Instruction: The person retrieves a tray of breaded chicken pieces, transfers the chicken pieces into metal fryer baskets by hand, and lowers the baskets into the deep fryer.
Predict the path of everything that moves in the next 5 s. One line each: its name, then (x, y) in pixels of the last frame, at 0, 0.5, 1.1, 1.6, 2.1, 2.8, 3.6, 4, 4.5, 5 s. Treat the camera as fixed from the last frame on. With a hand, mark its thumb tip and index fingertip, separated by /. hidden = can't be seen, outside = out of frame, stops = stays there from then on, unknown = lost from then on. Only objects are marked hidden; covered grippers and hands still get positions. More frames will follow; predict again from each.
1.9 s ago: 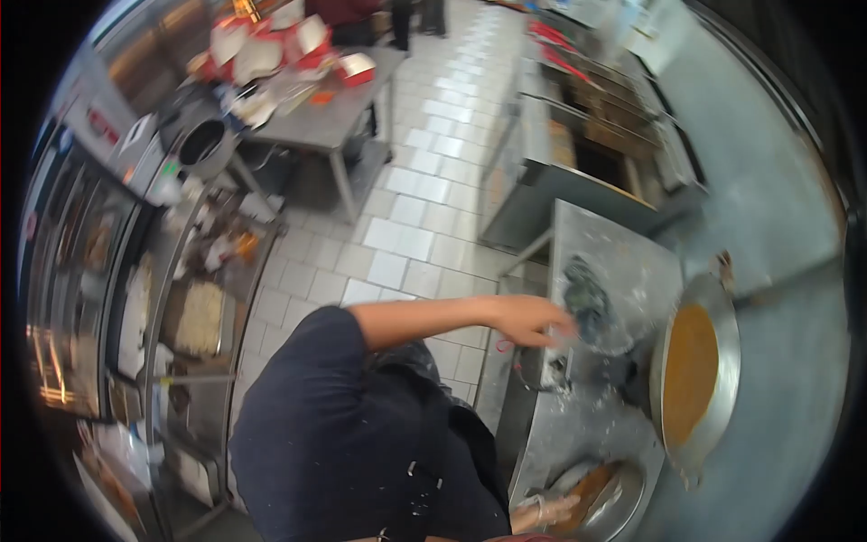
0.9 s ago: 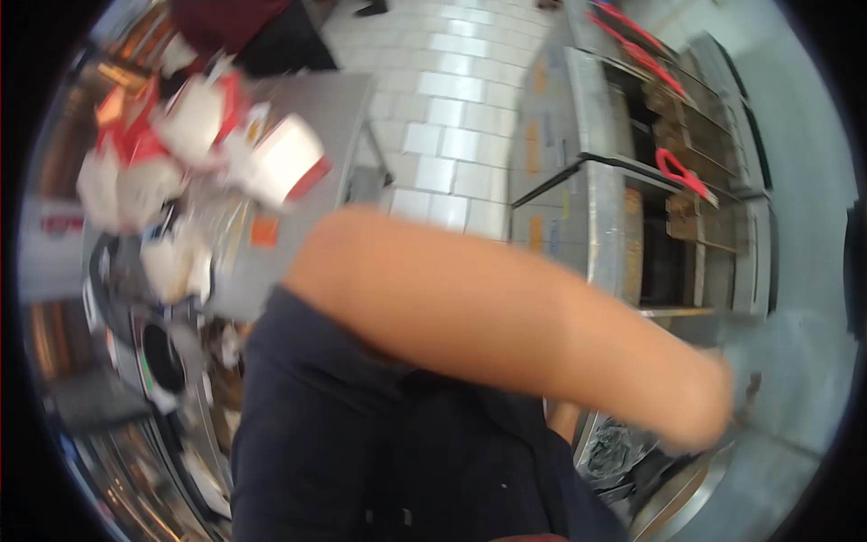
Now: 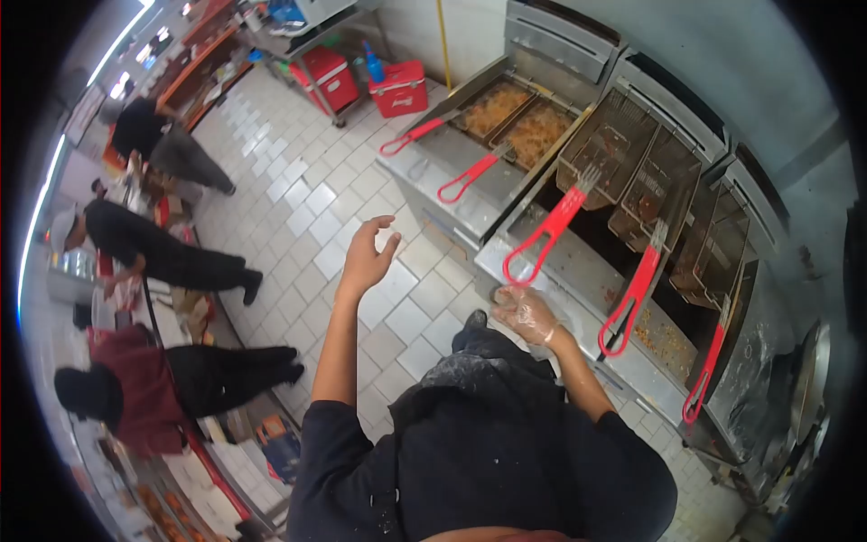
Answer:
red-handled fryer basket with chicken: (490, 111) (480, 88) (466, 87) (465, 84) (480, 97) (490, 103) stops
red-handled fryer basket with chicken: (536, 135) (511, 102) (493, 89) (496, 98) (508, 101) (532, 135) (526, 129) (526, 126) (532, 131) (532, 131)
left hand: (398, 236)/(391, 219) (425, 127)/(424, 135) (412, 143)/(408, 152) (419, 123)/(416, 131) (415, 144)/(402, 153) (425, 132)/(418, 144) (425, 133)/(421, 147) (420, 139)/(416, 152) unknown
right hand: (494, 312)/(500, 293) (457, 170)/(450, 174) (467, 142)/(461, 149) (459, 166)/(452, 171) (434, 155)/(436, 162) (453, 175)/(452, 177) (460, 166)/(457, 173) (463, 162)/(457, 169) unknown

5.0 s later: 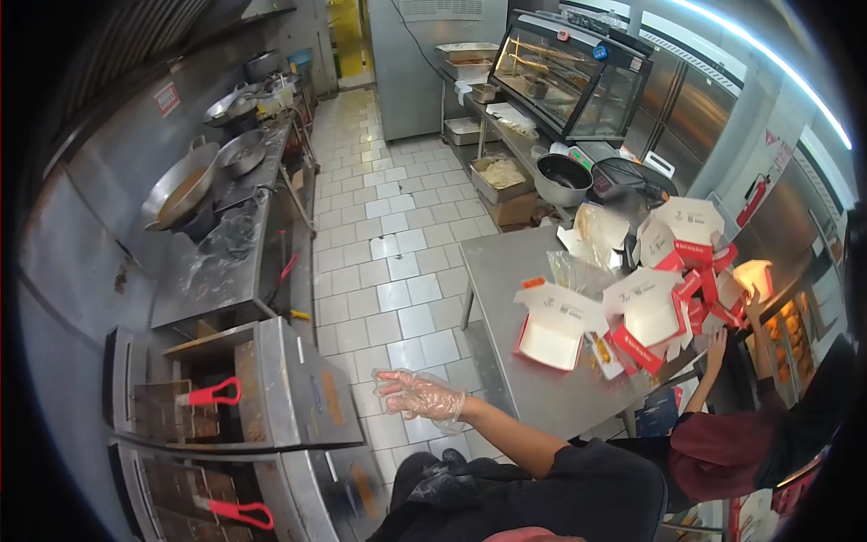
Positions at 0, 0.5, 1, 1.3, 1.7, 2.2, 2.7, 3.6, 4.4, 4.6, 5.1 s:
left hand: (357, 494)/(368, 494) (358, 353)/(364, 359) (352, 308)/(355, 316) (351, 324)/(355, 331) (361, 465)/(362, 468) outside outside outside outside outside unknown
right hand: (389, 407)/(380, 380) (462, 251)/(480, 235) (454, 242)/(471, 226) (457, 243)/(472, 228) (407, 301)/(419, 281) outside outside outside outside outside unknown

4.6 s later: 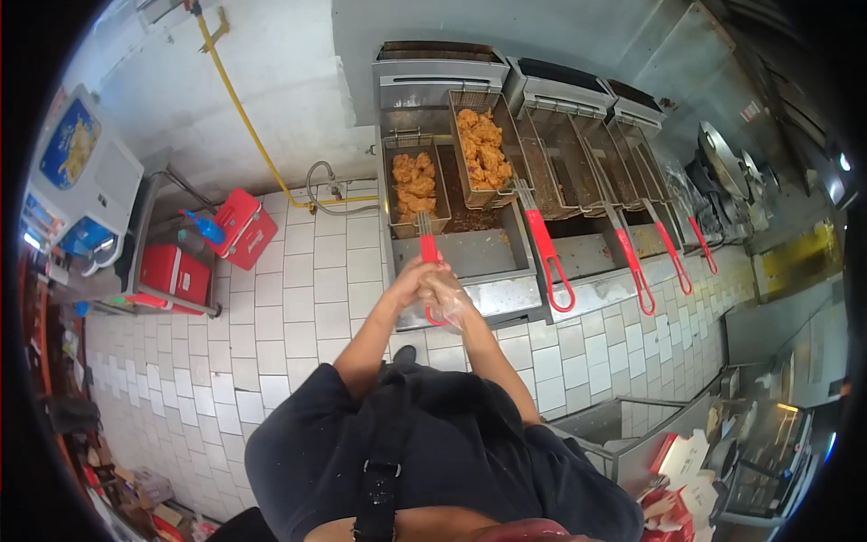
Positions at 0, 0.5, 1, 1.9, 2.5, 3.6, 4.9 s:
red-handled fryer basket with chicken: (415, 187) (419, 152) (421, 150) (441, 153) stops
empty red-handled fryer basket: (641, 163) (641, 163) (641, 163) (643, 170) (633, 170) (636, 215) (667, 203)
left hand: (441, 266)/(442, 261) (457, 275)/(460, 263) (461, 248)/(464, 246) (560, 300)/(559, 307) (580, 287)/(581, 292) (618, 298)/(616, 299) (680, 296)/(679, 306)
right hand: (421, 277)/(431, 283) (422, 300)/(431, 280) (455, 260)/(441, 257) (713, 243)/(724, 239) (690, 223)/(689, 225) (660, 290)/(659, 271) (674, 303)/(674, 300)

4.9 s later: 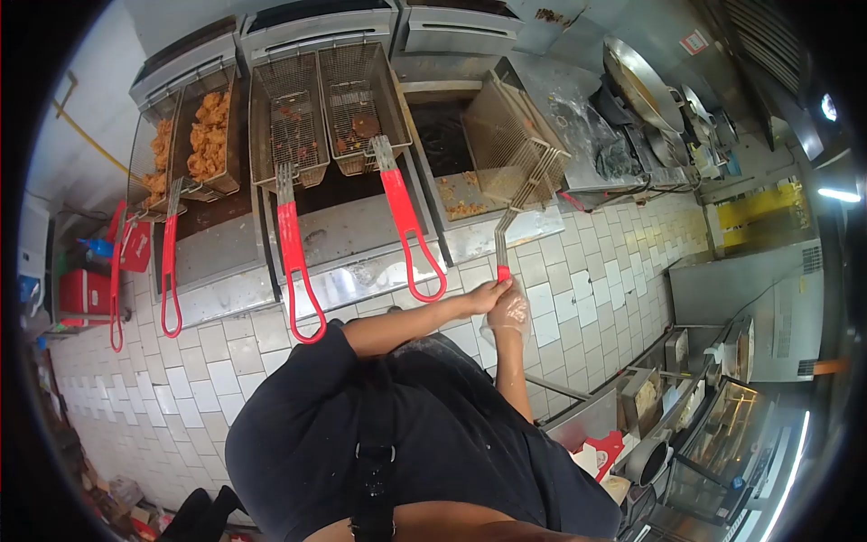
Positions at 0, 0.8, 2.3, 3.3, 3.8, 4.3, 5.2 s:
empty red-handled fryer basket: (512, 135) (518, 125) (480, 82) (456, 88) stops
left hand: (509, 278)/(515, 292) (531, 248)/(535, 232) (538, 178)/(536, 173) (512, 156)/(513, 157) (427, 283)/(429, 280) (420, 288)/(419, 286) (306, 248)/(267, 263)
right hand: (497, 289)/(501, 283) (510, 255)/(512, 249) (522, 203)/(518, 188) (467, 110)/(461, 101) (485, 102)/(480, 96) (437, 86)/(433, 79) (545, 73)/(549, 74)

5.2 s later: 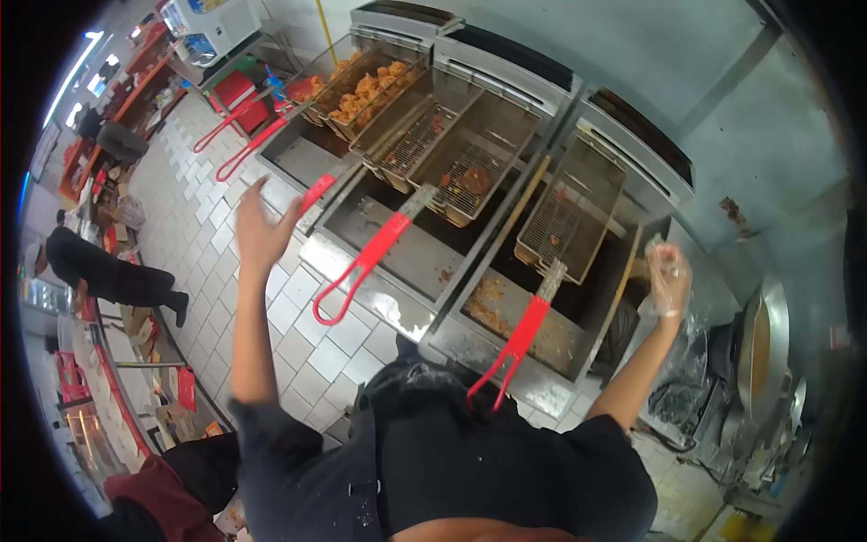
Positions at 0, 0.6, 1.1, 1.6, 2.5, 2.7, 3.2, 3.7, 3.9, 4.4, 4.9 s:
empty red-handled fryer basket: (417, 133) (402, 68) (629, 115) (700, 288) (589, 299) (587, 298) (613, 272) (617, 295) (663, 293) (672, 189) (460, 53)
left hand: (292, 208)/(269, 195) (290, 181)/(284, 180) (558, 354)/(567, 320) (593, 408)/(601, 405) (541, 411)/(538, 414) (540, 418)/(544, 418) (539, 416)/(543, 415) (527, 425)/(529, 420) (548, 443)/(554, 414) (502, 433)/(524, 389) (298, 281)/(302, 249)
right hand: (648, 250)/(654, 255) (580, 345)/(585, 326) (611, 366)/(554, 348) (597, 376)/(593, 375) (537, 381)/(535, 388) (537, 381)/(539, 383) (545, 378)/(551, 379) (530, 383)/(536, 382) (569, 394)/(572, 382) (554, 361)/(562, 339) (295, 202)/(311, 191)

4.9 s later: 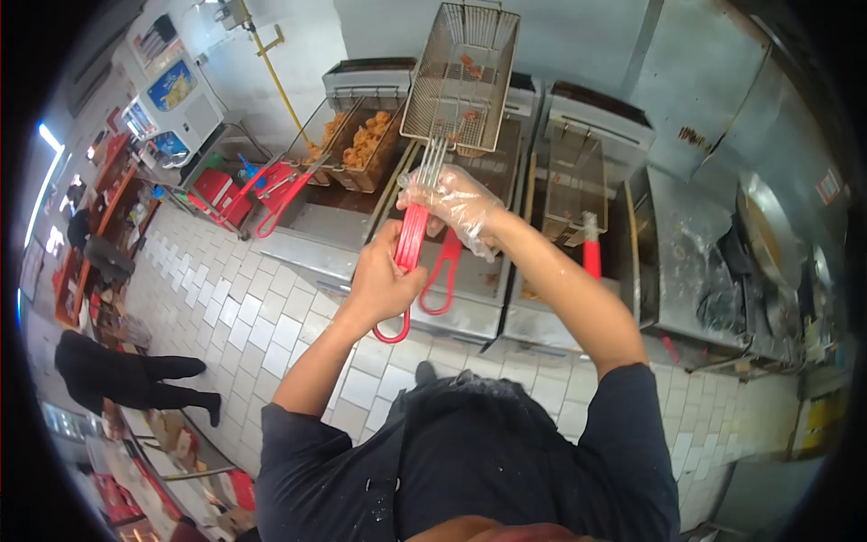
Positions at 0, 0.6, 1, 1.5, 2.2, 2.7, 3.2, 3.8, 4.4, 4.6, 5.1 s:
empty red-handled fryer basket: (574, 187) (574, 187) (574, 187) (574, 187) (581, 182) (527, 151) (521, 181) hidden hidden hidden hidden
empty red-handled fryer basket: (461, 79) (425, 143) (423, 158) (427, 159) (427, 159) (427, 159) hidden hidden hidden hidden hidden
empty red-handled fryer basket: (485, 169) (485, 169) (485, 169) (499, 157) (653, 166) (622, 196) (615, 198) hidden hidden hidden hidden
left hand: (417, 265)/(415, 236) (362, 226)/(364, 213) (371, 244)/(371, 232) (378, 231)/(364, 204) (616, 249)/(604, 246) (544, 244)/(524, 234) (461, 229)/(482, 246) (638, 386)/(629, 386) (722, 465)/(721, 460) (712, 506)/(711, 503) (683, 530)/(681, 526)
right hand: (408, 190)/(409, 187) (363, 183)/(364, 189) (433, 180)/(461, 181) (456, 206)/(464, 208) (661, 268)/(669, 256) (654, 268)/(651, 266) (677, 282)/(653, 280) (719, 458)/(711, 452) outside outside outside

